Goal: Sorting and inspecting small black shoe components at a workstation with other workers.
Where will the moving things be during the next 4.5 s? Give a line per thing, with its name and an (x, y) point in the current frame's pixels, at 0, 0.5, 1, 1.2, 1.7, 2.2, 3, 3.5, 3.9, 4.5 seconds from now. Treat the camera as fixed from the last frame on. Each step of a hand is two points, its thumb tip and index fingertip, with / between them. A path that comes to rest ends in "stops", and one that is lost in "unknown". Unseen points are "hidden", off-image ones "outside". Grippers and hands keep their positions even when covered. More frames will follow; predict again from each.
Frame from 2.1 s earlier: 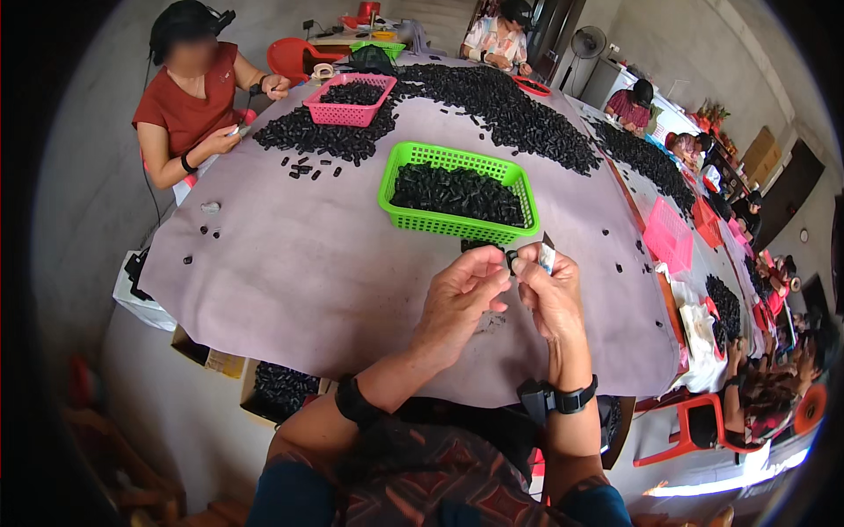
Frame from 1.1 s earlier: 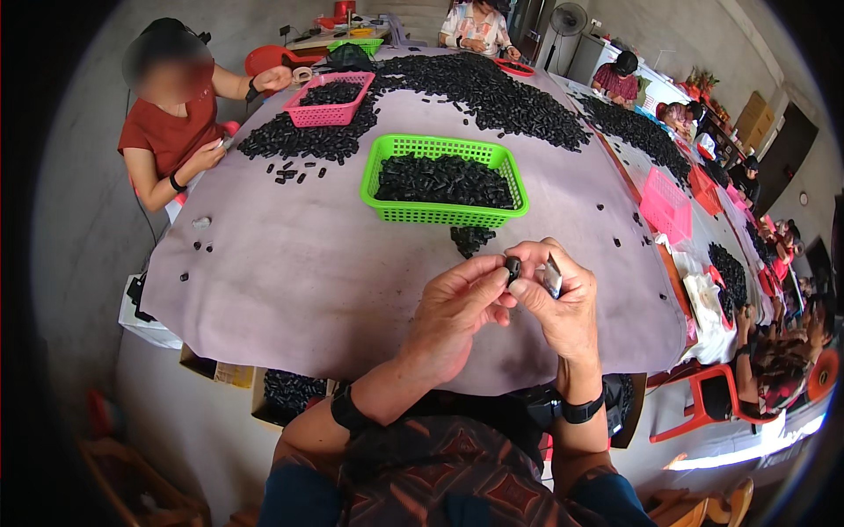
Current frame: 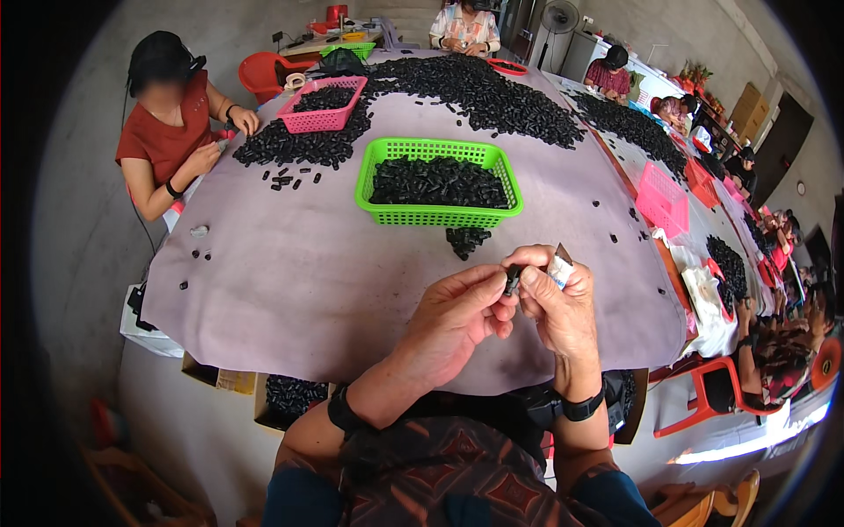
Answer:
small blade with white and blue wrapped handle: (561, 269) (557, 271) (557, 272) (559, 270) (558, 268) (545, 282) (556, 267) (595, 247) (510, 156) (484, 235)
small black shoe component: (513, 279) (512, 280) (510, 281) (512, 281) (514, 279) (508, 274) (510, 280) (547, 253) (475, 157) hidden
left hand: (495, 277)/(514, 276) (495, 278)/(514, 277) (496, 277)/(513, 276) (498, 278)/(515, 276) (500, 284)/(513, 275) (489, 275)/(512, 269) (494, 279)/(513, 278) (554, 347)/(563, 351) (568, 404)/(576, 399) (571, 393)/(562, 399)
right hand: (526, 268)/(513, 265) (520, 271)/(515, 269) (519, 271)/(515, 271) (523, 265)/(518, 273) (522, 265)/(523, 277) (509, 282)/(513, 264) (522, 266)/(518, 275) (558, 244)/(559, 242) (493, 160)/(499, 161) (493, 243)/(489, 233)

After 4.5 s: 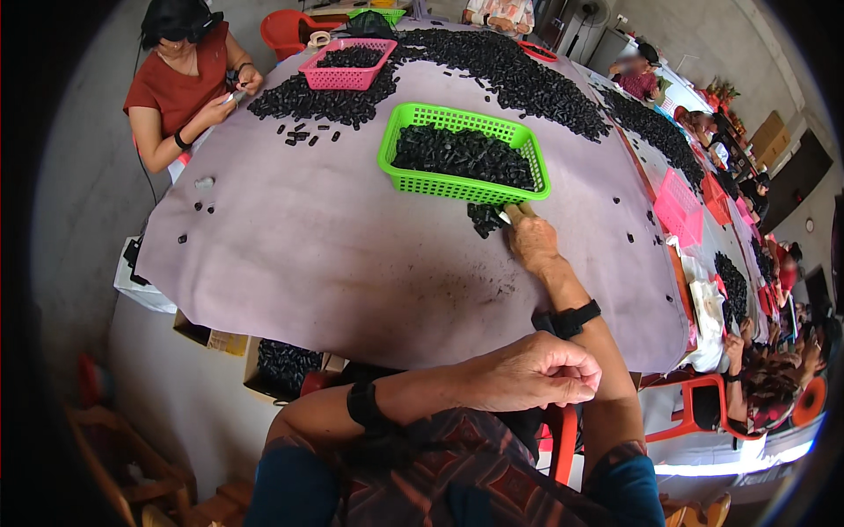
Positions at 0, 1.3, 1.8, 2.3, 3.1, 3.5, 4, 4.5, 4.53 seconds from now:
small blade with white and blue wrapped handle: (505, 216) (549, 206) (577, 263) (598, 267) (590, 273) (598, 266) (600, 261) (596, 267) (592, 270)
small black shoe component: hidden (519, 217) (540, 250) (548, 272) (546, 267) (547, 275) (552, 272) (547, 262) (548, 260)
left hand: (591, 392)/(580, 398) (544, 277)/(551, 265) (527, 253)/(537, 242) (534, 264)/(549, 264) (531, 260)/(552, 263) (533, 262)/(554, 269) (538, 269)/(554, 274) (527, 261)/(547, 264) (527, 259)/(547, 263)
right hand: (514, 225)/(510, 214) (524, 225)/(518, 214) (539, 265)/(541, 240) (556, 266)/(555, 262) (550, 274)/(550, 261) (562, 263)/(552, 260) (565, 258)/(562, 268) (554, 266)/(555, 250) (547, 269)/(553, 249)

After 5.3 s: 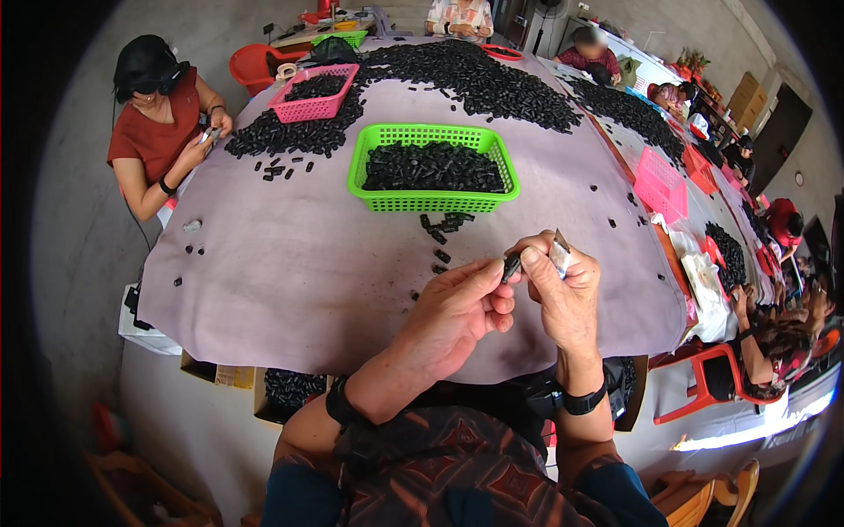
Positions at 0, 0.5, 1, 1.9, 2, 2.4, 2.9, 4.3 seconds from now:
small blade with white and blue wrapped handle: (559, 254) (550, 263) (554, 256) (549, 260) (548, 260) (528, 263) (519, 272) (549, 264)
small black shoe component: (512, 266) (508, 262) (508, 268) (507, 266) (505, 264) (494, 252) (493, 252) (509, 268)
left hand: (493, 262)/(513, 276) (489, 259)/(510, 272) (490, 260)/(506, 287) (493, 261)/(511, 272) (493, 262)/(510, 270) (479, 251)/(499, 257) (475, 249)/(498, 251) (495, 266)/(514, 273)
right hand: (524, 254)/(517, 260) (508, 269)/(511, 266) (523, 255)/(515, 263) (518, 263)/(509, 260) (518, 262)/(507, 255) (519, 272)/(521, 257) (501, 282)/(505, 261) (514, 262)/(513, 262)

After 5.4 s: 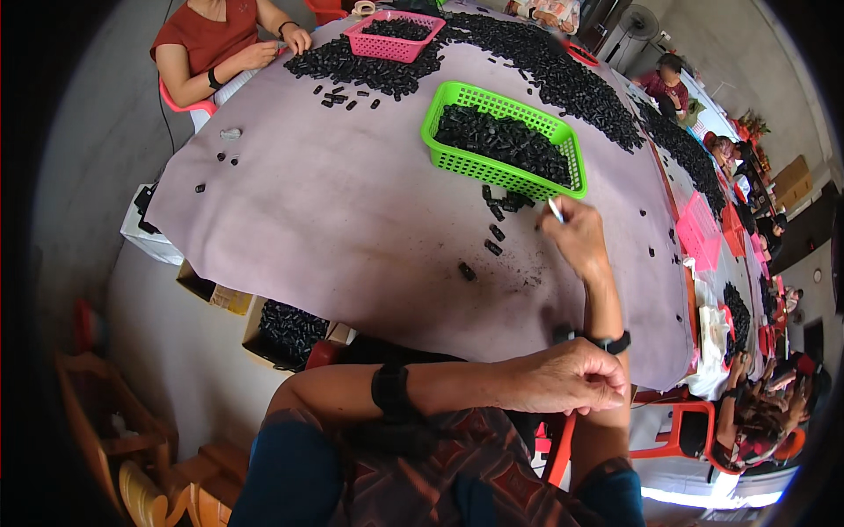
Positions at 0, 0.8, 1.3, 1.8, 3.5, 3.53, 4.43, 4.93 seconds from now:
small blade with white and blue wrapped handle: (555, 211) (455, 262) (466, 255) (598, 250) (608, 289) (608, 289) (619, 299) (616, 303)
small black shoe component: (467, 271) hidden hidden (636, 235) (627, 288) (627, 288) (635, 300) (636, 292)
left hand: (621, 401)/(613, 404) (607, 418)/(607, 419) (595, 396)/(602, 395) (574, 274)/(576, 269) (564, 272)/(579, 266) (564, 273)/(578, 265) (577, 277)/(590, 275) (572, 275)/(586, 271)
right hand: (548, 218)/(552, 221) (460, 273)/(463, 264) (470, 264)/(478, 256) (581, 251)/(582, 252) (587, 291)/(594, 284) (588, 291)/(594, 283) (602, 288)/(604, 274) (596, 296)/(607, 279)

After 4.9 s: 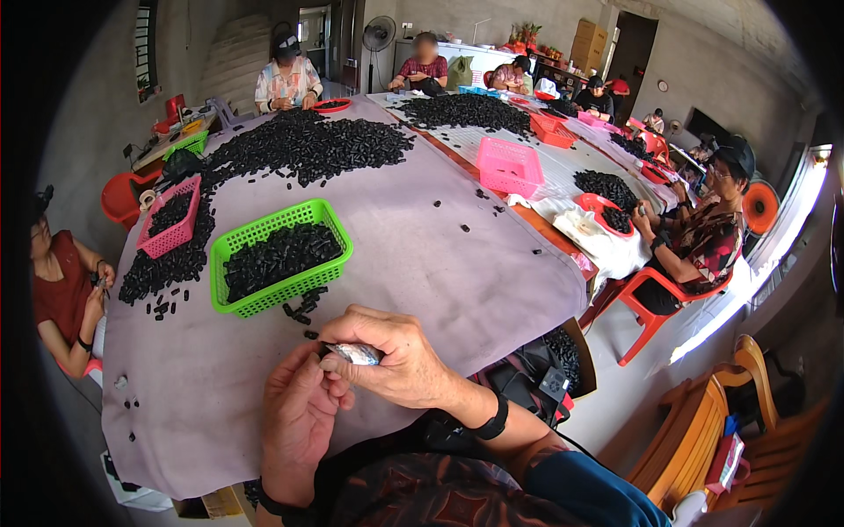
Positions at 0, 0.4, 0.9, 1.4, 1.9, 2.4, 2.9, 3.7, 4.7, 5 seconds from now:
small blade with white and blue wrapped handle: (355, 353) (358, 351) (381, 332) (357, 329) (345, 347) (359, 318) (371, 330) (372, 314) stops
small black shoe component: (324, 353) (328, 360) (342, 341) (324, 339) (316, 335) (330, 342) (339, 341) (343, 343) (339, 336) (343, 336)
left hand: (311, 359)/(326, 344) (315, 361)/(330, 345) (329, 349)/(347, 337) (307, 345)/(327, 333) (299, 342)/(316, 326) (310, 347)/(333, 339) (320, 347)/(339, 338) (323, 343)/(342, 338) stops
right hand: (329, 364)/(330, 345) (331, 358)/(332, 344) (344, 339)/(341, 335) (343, 346)/(347, 326) (333, 363)/(330, 340) (344, 339)/(351, 324) (339, 348)/(336, 332) (345, 327)/(348, 334) (341, 333)/(337, 329) (349, 331)/(345, 330)

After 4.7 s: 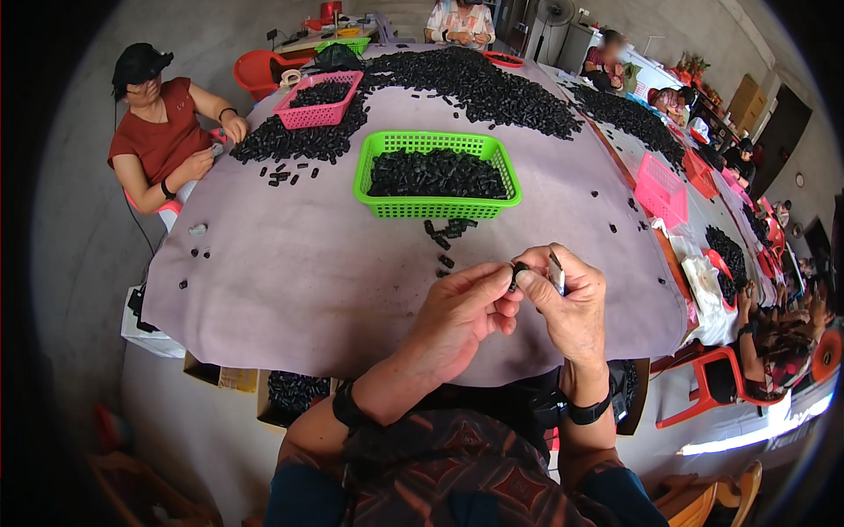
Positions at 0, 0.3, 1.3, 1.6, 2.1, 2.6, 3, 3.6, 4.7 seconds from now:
small blade with white and blue wrapped handle: (557, 271) (556, 272) (472, 252) (453, 267) (500, 237) (533, 261) (535, 264) (557, 249) (552, 251)
small black shoe component: (446, 261) (446, 261) (446, 261) (442, 260) (480, 241) (509, 265) (508, 261) (510, 266) (512, 271)
left hand: (499, 273)/(520, 273) (504, 274)/(523, 276) (567, 379)/(572, 378) (569, 377)/(572, 377) (529, 300)/(535, 290) (493, 260)/(496, 250) (494, 261)/(498, 260) (493, 264)/(502, 264) (495, 266)/(510, 266)
right hand: (524, 272)/(520, 267) (528, 274)/(526, 271) (463, 261)/(462, 260) (457, 278)/(454, 269) (485, 252)/(490, 250) (516, 273)/(513, 262) (499, 273)/(506, 258) (525, 252)/(510, 252) (525, 251)/(518, 263)

